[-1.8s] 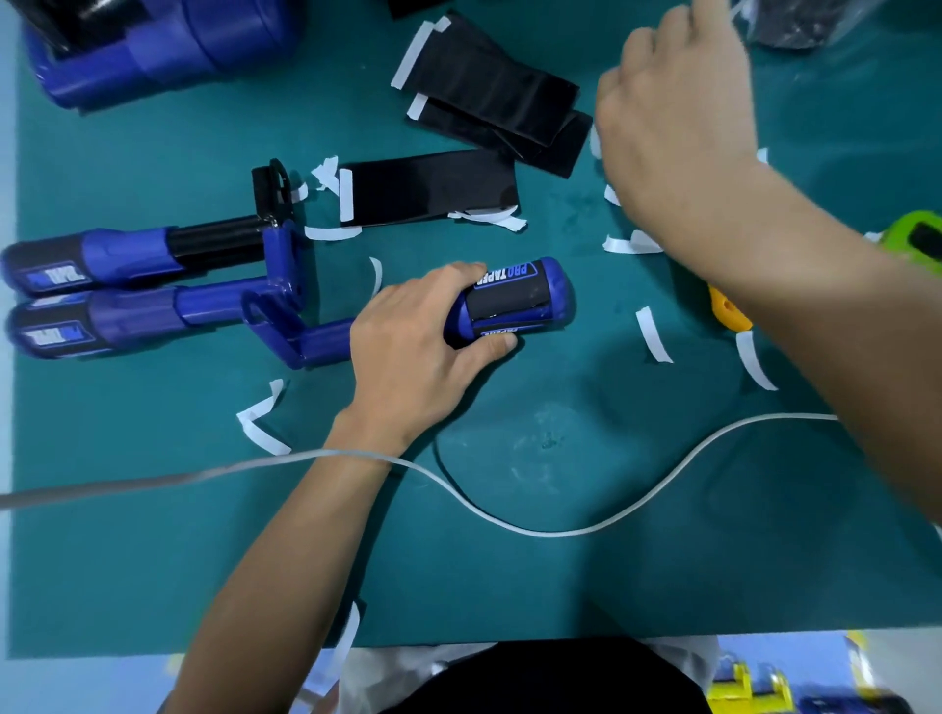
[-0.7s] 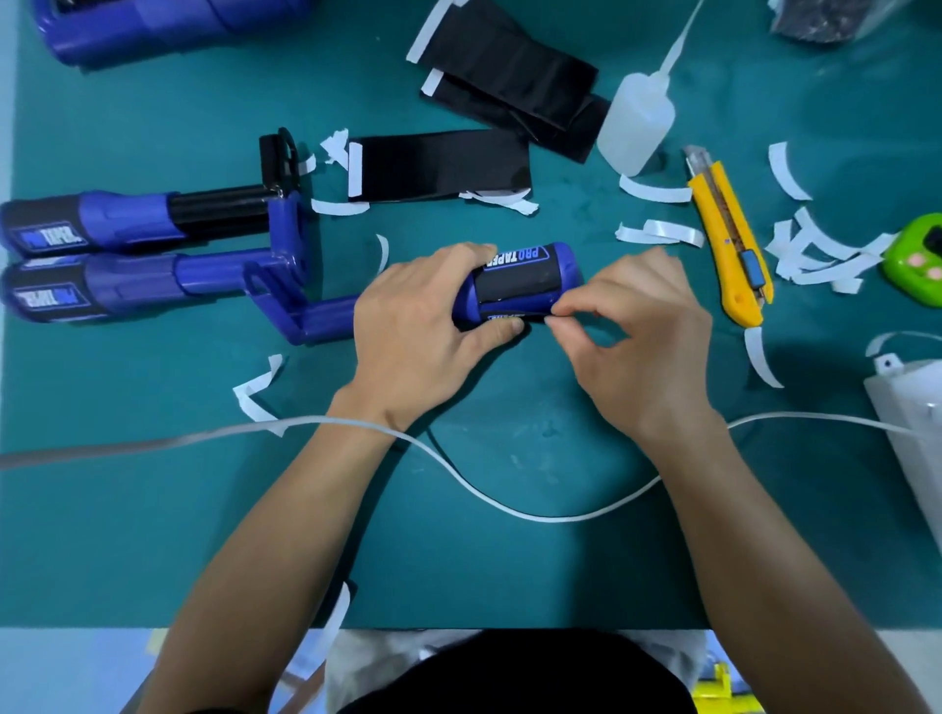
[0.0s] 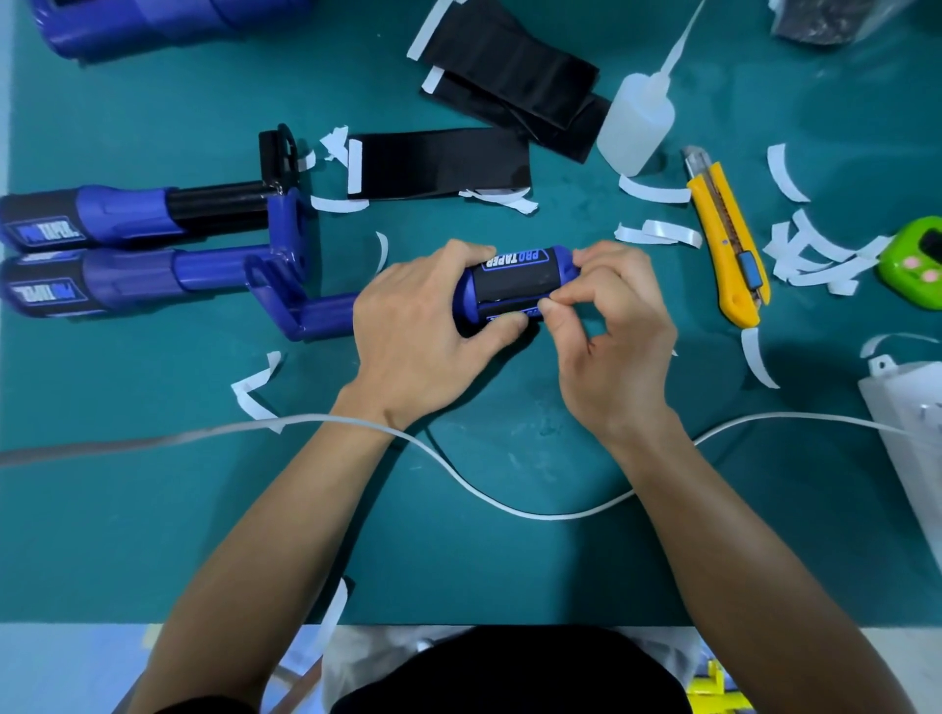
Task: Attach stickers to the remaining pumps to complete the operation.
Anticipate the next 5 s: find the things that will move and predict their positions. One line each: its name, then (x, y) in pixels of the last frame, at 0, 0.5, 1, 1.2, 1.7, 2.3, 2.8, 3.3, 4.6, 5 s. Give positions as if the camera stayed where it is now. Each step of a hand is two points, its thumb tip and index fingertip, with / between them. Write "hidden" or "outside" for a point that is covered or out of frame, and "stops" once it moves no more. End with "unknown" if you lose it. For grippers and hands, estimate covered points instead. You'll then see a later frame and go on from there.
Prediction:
right hand: (555, 296)/(562, 306) (548, 298)/(562, 302) (530, 324)/(555, 243) (529, 321)/(547, 251) (537, 315)/(548, 251) (541, 310)/(547, 249) (543, 313)/(548, 248) (551, 302)/(552, 243) stops

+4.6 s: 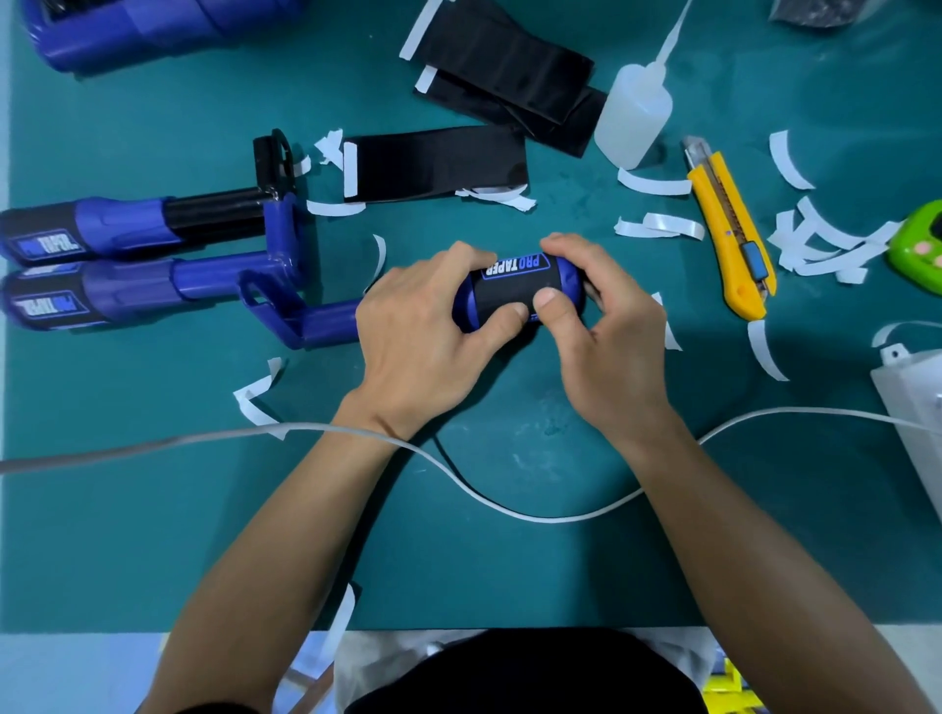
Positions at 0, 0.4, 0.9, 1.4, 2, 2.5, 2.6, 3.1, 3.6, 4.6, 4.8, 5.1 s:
left hand: (519, 301)/(488, 268) (509, 314)/(484, 265) (508, 310)/(488, 267) (502, 303)/(489, 265) (493, 304)/(488, 267) (458, 280)/(478, 256) (477, 277)/(482, 259) (479, 284)/(482, 261) (463, 314)/(485, 256) stops
right hand: (549, 293)/(545, 247) (550, 294)/(547, 245) (543, 298)/(547, 247) (531, 307)/(547, 255) (520, 299)/(540, 256) (560, 284)/(540, 240) (549, 283)/(539, 239) (554, 285)/(540, 237) (481, 300)/(523, 259) (534, 289)/(526, 256) (521, 287)/(524, 260) (560, 275)/(531, 244)

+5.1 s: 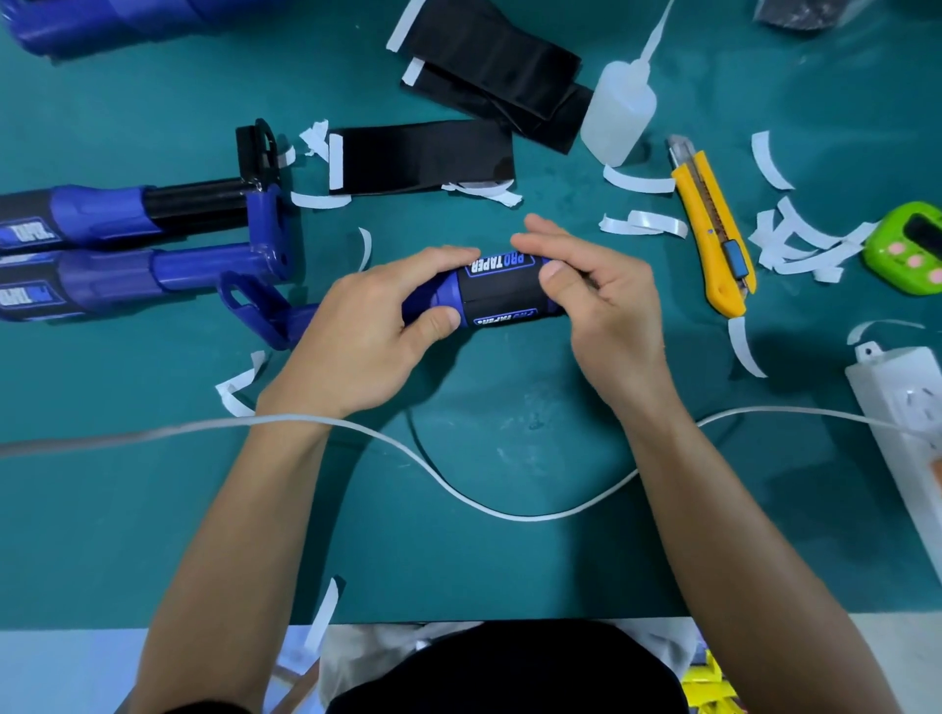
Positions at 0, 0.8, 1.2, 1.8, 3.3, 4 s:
blue pump with black ProTaper label: (415, 303) (418, 296) (448, 304) (520, 347) (510, 369) (511, 367)
left hand: (450, 313)/(471, 255) (449, 302)/(446, 253) (462, 281)/(479, 230) (482, 274)/(455, 191) (438, 243)/(444, 221) (428, 240)/(428, 217)
right hand: (545, 271)/(516, 240) (500, 317)/(532, 207) (508, 260)/(554, 171) (513, 225)/(479, 213) (453, 349)/(438, 218) (459, 343)/(447, 192)

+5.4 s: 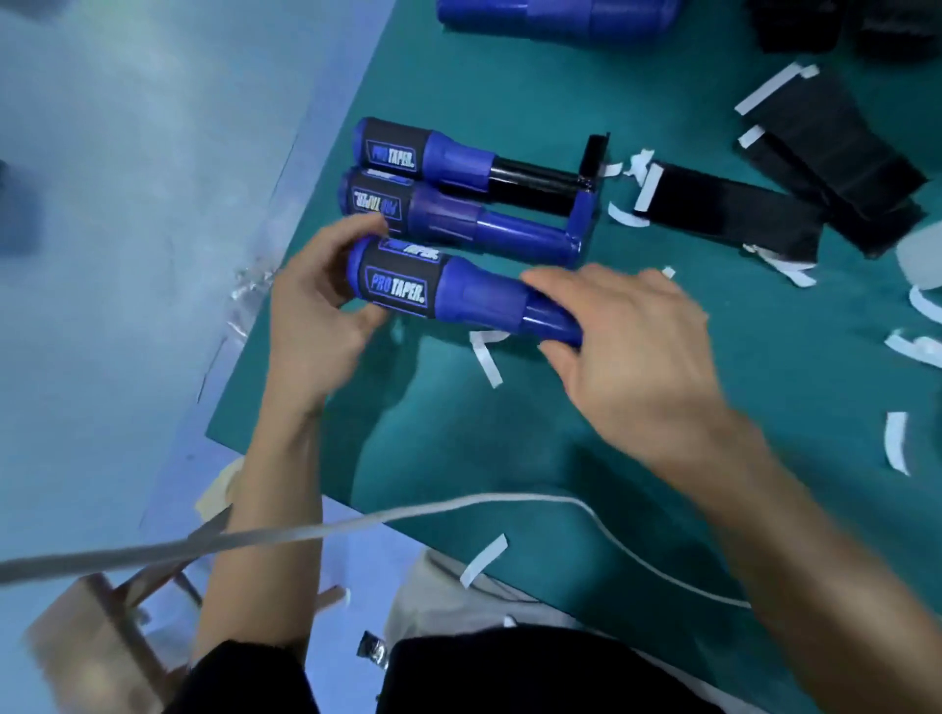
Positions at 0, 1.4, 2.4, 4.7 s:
blue pump with black ProTaper label: (493, 300) (491, 109) (501, 111) (501, 111)
plain blue pump: (556, 16) (556, 16) outside (711, 314)
left hand: (392, 305)/(386, 225) (386, 113)/(412, 89) (554, 93)/outside (774, 340)/(742, 284)
right hand: (552, 350)/(530, 286) (502, 153)/(531, 76) outside (875, 347)/(849, 353)

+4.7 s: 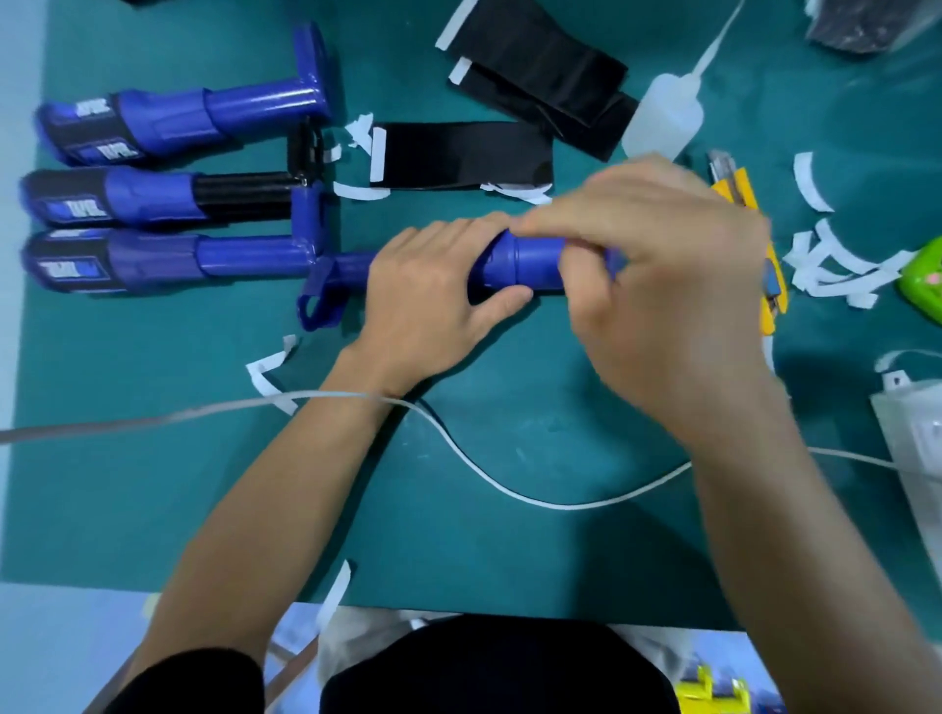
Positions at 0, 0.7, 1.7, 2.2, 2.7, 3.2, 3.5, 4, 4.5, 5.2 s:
black ProTaper sticker: (534, 56) (487, 27) (535, 325) (544, 358) (531, 378) (531, 379) (537, 379) (527, 375) (535, 390) (557, 377)
left hand: (528, 273)/(492, 224) (521, 276)/(491, 229) (498, 302)/(507, 318) (513, 314)/(515, 307) (503, 330)/(512, 335) (509, 336)/(514, 341) (519, 337)/(521, 341) (510, 329)/(512, 340) (508, 321)/(502, 340) (525, 328)/(519, 343)
right hand: (559, 260)/(534, 275) (538, 66)/(526, 41) (563, 297)/(567, 265) (545, 322)/(548, 306) (536, 333)/(533, 347) (523, 344)/(521, 358) (528, 342)/(524, 354) (533, 334)/(529, 346) (547, 299)/(531, 316) (564, 309)/(566, 324)

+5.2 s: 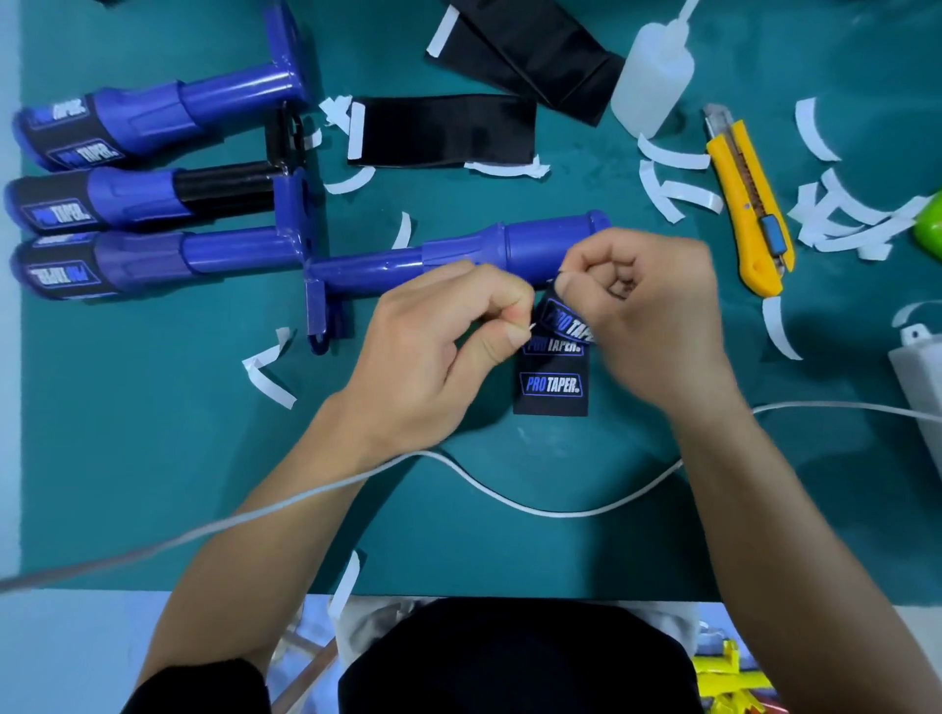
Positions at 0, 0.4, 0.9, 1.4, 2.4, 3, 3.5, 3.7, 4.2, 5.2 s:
black ProTaper sticker: (553, 353) (564, 351) (559, 356) (556, 363) (500, 353) (504, 366) (507, 425) (500, 378) (506, 308) (501, 351)
left hand: (516, 304)/(511, 320) (394, 218)/(404, 222) (407, 208)/(396, 220) (366, 231)/(406, 208) (510, 301)/(527, 274) (518, 311)/(516, 321) (521, 326)/(530, 347) (512, 289)/(515, 305) (474, 256)/(499, 246) (472, 271)/(478, 281)
right hand: (559, 284)/(561, 298) (564, 291)/(558, 294) (552, 306)/(552, 301) (579, 353)/(539, 335) (543, 290)/(546, 286) (540, 313)/(537, 326) (550, 311)/(530, 333) (539, 358)/(543, 372) (487, 327)/(501, 271) (512, 298)/(481, 293)

